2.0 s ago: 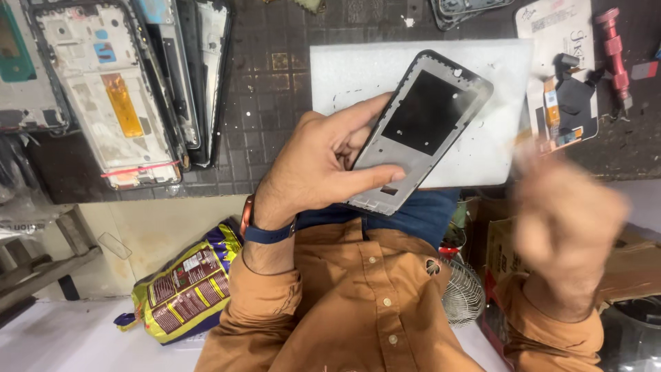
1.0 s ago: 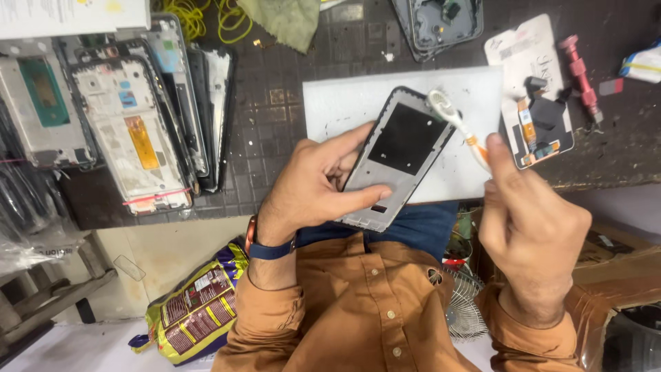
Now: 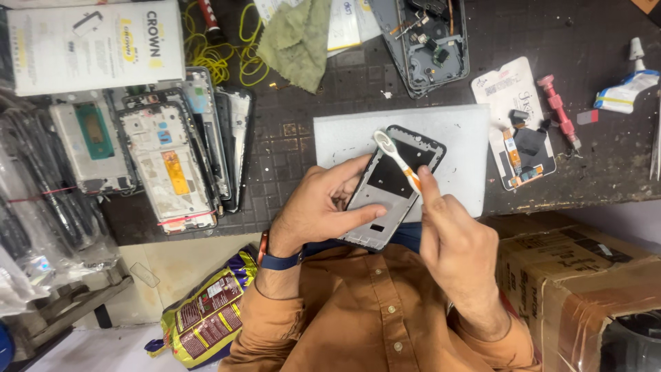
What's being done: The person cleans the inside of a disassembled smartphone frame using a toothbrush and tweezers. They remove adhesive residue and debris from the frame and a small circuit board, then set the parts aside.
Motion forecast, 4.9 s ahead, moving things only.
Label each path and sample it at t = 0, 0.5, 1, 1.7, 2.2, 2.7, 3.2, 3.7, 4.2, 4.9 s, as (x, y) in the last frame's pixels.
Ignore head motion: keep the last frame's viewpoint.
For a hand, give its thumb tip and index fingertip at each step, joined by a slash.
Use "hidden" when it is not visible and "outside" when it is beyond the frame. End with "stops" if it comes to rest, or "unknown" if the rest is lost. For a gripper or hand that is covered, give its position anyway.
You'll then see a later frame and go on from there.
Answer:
grey phone mid-frame with black patch: (391, 187) (384, 179) (377, 166) (378, 168) (366, 160) (367, 163) (366, 169) (362, 172) (369, 173) (360, 159)
orange and white toothbrush: (412, 179) (457, 178) (408, 238) (409, 231) (426, 240) (451, 270) (429, 219) (476, 174) (463, 190) (443, 177)
left hand: (382, 211)/(381, 151) (378, 218)/(371, 142) (370, 238)/(358, 142) (372, 235)/(357, 148) (365, 231)/(347, 147) (367, 207)/(349, 147) (357, 181)/(351, 141) (354, 180)/(355, 139) (361, 185)/(360, 142) (363, 181)/(352, 139)
right hand: (430, 211)/(425, 172) (464, 217)/(462, 179) (427, 256)/(415, 249) (430, 253)/(422, 249) (445, 260)/(435, 256) (458, 278)/(445, 272) (438, 223)/(427, 202) (467, 204)/(463, 186) (465, 201)/(461, 187) (446, 198)/(439, 185)

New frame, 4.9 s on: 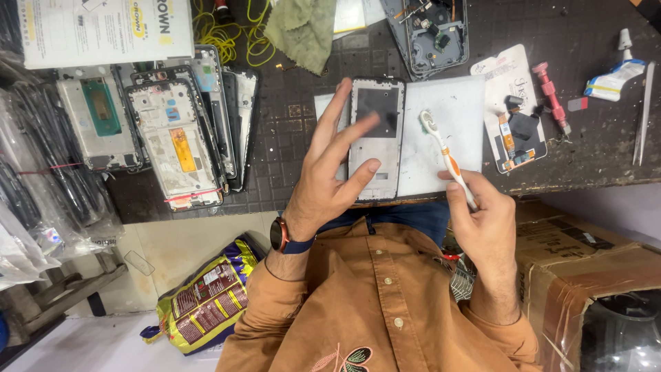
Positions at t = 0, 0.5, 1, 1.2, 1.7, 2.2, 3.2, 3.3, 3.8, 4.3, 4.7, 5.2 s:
grey phone mid-frame with black patch: (376, 138) (375, 139) (381, 139) (380, 142) (379, 142) (308, 145) (396, 184) (411, 183) (414, 199) (426, 164) (426, 177) (405, 162)
orange and white toothbrush: (450, 162) (487, 156) (450, 130) (440, 122) (548, 133) (593, 163) (506, 193) (537, 200) (491, 197) (433, 189) (498, 163) (491, 175)
left hand: (377, 161)/(369, 119) (377, 166)/(360, 161) (373, 154)/(372, 158) (378, 162)/(371, 160) (372, 157)/(365, 153) (299, 148)/(280, 127) (392, 200)/(349, 115) (390, 205)/(354, 127) (418, 209)/(419, 189) (405, 189)/(398, 165) (409, 198)/(399, 175) (388, 181)/(378, 163)
right hand: (453, 183)/(446, 171) (477, 177)/(474, 168) (453, 143)/(462, 134) (450, 139)/(461, 138) (533, 165)/(519, 170) (554, 180)/(544, 178) (451, 207)/(455, 197) (471, 202)/(474, 193) (483, 187)/(486, 169) (459, 219)/(449, 185) (506, 200)/(504, 168) (498, 211)/(497, 184)

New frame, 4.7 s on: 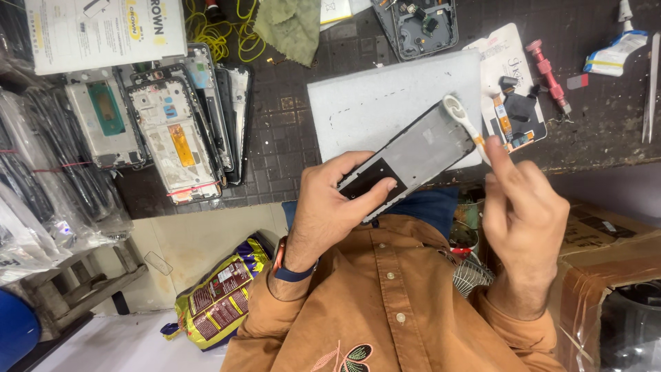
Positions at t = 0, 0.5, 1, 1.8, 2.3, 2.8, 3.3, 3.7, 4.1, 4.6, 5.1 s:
grey phone mid-frame with black patch: (407, 160) (386, 146) (402, 164) (344, 134) (338, 139) (333, 152) (329, 153) (333, 151) (325, 149) (322, 150) (346, 155)
orange and white toothbrush: (479, 143) (476, 156) (504, 174) (435, 198) (440, 209) (435, 221) (425, 232) (428, 256) (435, 229) (451, 245) (441, 209)
left hand: (391, 181)/(381, 160) (370, 166)/(362, 150) (383, 186)/(375, 164) (364, 148)/(362, 118) (359, 155)/(368, 119) (359, 167)/(365, 124) (356, 171)/(365, 128) (351, 173)/(365, 129) (348, 172)/(362, 128) (353, 174)/(368, 132) (375, 182)/(397, 152)
right hand: (491, 180)/(483, 146) (487, 192)/(481, 164) (498, 197)/(492, 179) (453, 217)/(455, 192) (452, 225)/(443, 204) (449, 228)/(442, 209) (446, 235)/(440, 213) (434, 260)/(431, 242) (444, 238)/(439, 221) (454, 243)/(459, 228) (454, 219)/(454, 201)

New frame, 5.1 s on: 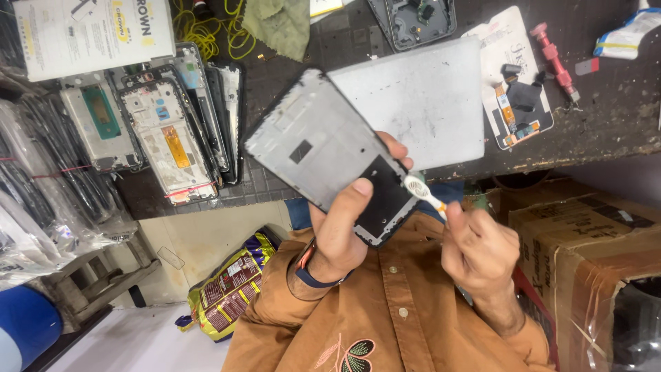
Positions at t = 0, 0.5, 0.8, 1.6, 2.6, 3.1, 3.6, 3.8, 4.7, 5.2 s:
grey phone mid-frame with black patch: (333, 157) (324, 155) (333, 162) (326, 160) (398, 192) (406, 203) (419, 226) (425, 240) (468, 237) (422, 216)
orange and white toothbrush: (441, 208) (439, 206) (432, 202) (429, 201) (443, 266) (456, 255) (534, 177) (524, 167) (593, 193) (562, 247)
left hand: (362, 184)/(386, 152) (355, 185)/(376, 145) (363, 196)/(381, 159) (355, 204)/(375, 160) (376, 227)/(420, 210) (378, 231)/(417, 212) (393, 250)/(416, 240) (398, 258)/(418, 248) (422, 223)/(424, 207) (324, 159)/(402, 170)
right hand: (456, 217)/(453, 199) (457, 224)/(447, 202) (452, 224)/(440, 201) (446, 219)/(440, 198) (470, 252)/(459, 246) (493, 240)/(480, 226) (516, 207)/(520, 179) (516, 207)/(497, 176) (527, 226)/(549, 185) (483, 224)/(505, 227)

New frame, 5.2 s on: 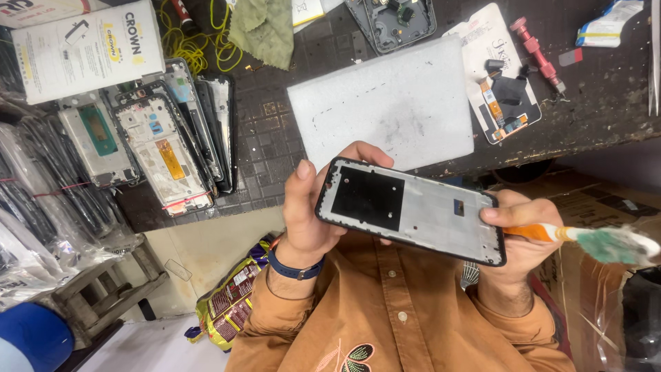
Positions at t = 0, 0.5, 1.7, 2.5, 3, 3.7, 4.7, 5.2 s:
grey phone mid-frame with black patch: (409, 212) (396, 206) (409, 200) (370, 161) (327, 160) (320, 147) stops
orange and white toothbrush: (553, 234) (523, 240) (494, 297) (398, 235) (544, 130) (597, 71) (584, 88) (584, 88)
white-backed display panel with orange flex cable: (494, 73) (494, 73) (494, 73) (494, 73) (494, 73) (494, 73) (508, 68) (608, 36)
small black phone components: (508, 89) (508, 89) (508, 89) (508, 89) (508, 89) (508, 89) (516, 87) (567, 74)
left hand: (303, 163)/(385, 168) (302, 159)/(375, 155) (373, 165)/(398, 195) (368, 170)/(370, 125) (301, 171)/(348, 101) (302, 150)/(339, 93) (307, 148)/(341, 96) (306, 146)/(340, 95)
right hand: (472, 216)/(496, 218) (458, 230)/(480, 216) (424, 271)/(460, 270) (381, 237)/(419, 244) (518, 165)/(518, 158) (563, 135)/(605, 112) (516, 110)/(565, 80) (636, 87)/outside

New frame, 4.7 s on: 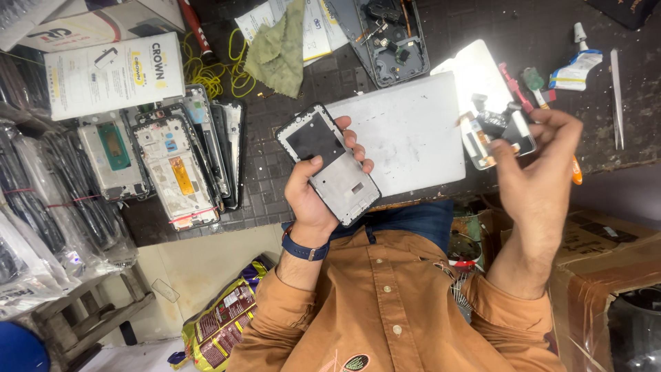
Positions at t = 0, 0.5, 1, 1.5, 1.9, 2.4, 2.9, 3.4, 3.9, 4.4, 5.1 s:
grey phone mid-frame with black patch: (328, 165) (328, 163) (329, 162) (328, 161) (327, 161) (358, 152) (372, 132) (396, 143) (402, 141) (389, 152) (382, 150)
white-backed display panel with orange flex cable: (489, 104) (566, 82) (585, 80) (591, 61) (518, 53) (492, 52) (482, 55) stops
small black phone components: (496, 119) (535, 108) (526, 111) (516, 114) stops
left hand: (315, 162)/(346, 120) (315, 161)/(346, 118) (316, 160)/(348, 117) (313, 159)/(347, 118) (278, 148)/(345, 115) (344, 148)/(343, 127) (354, 151)/(348, 119) (333, 149)/(347, 121) (353, 168)/(354, 133) (343, 182)/(327, 163) (341, 166)/(320, 157)
right hand: (496, 140)/(536, 116) (591, 122)/(610, 110) (612, 120)/(627, 111) (607, 109)/(615, 106) (528, 102)/(547, 90) (502, 129)/(538, 93) (430, 163)/(446, 138) (465, 144)/(473, 134) (470, 147)/(476, 135) (439, 178)/(451, 129) (423, 173)/(447, 132)

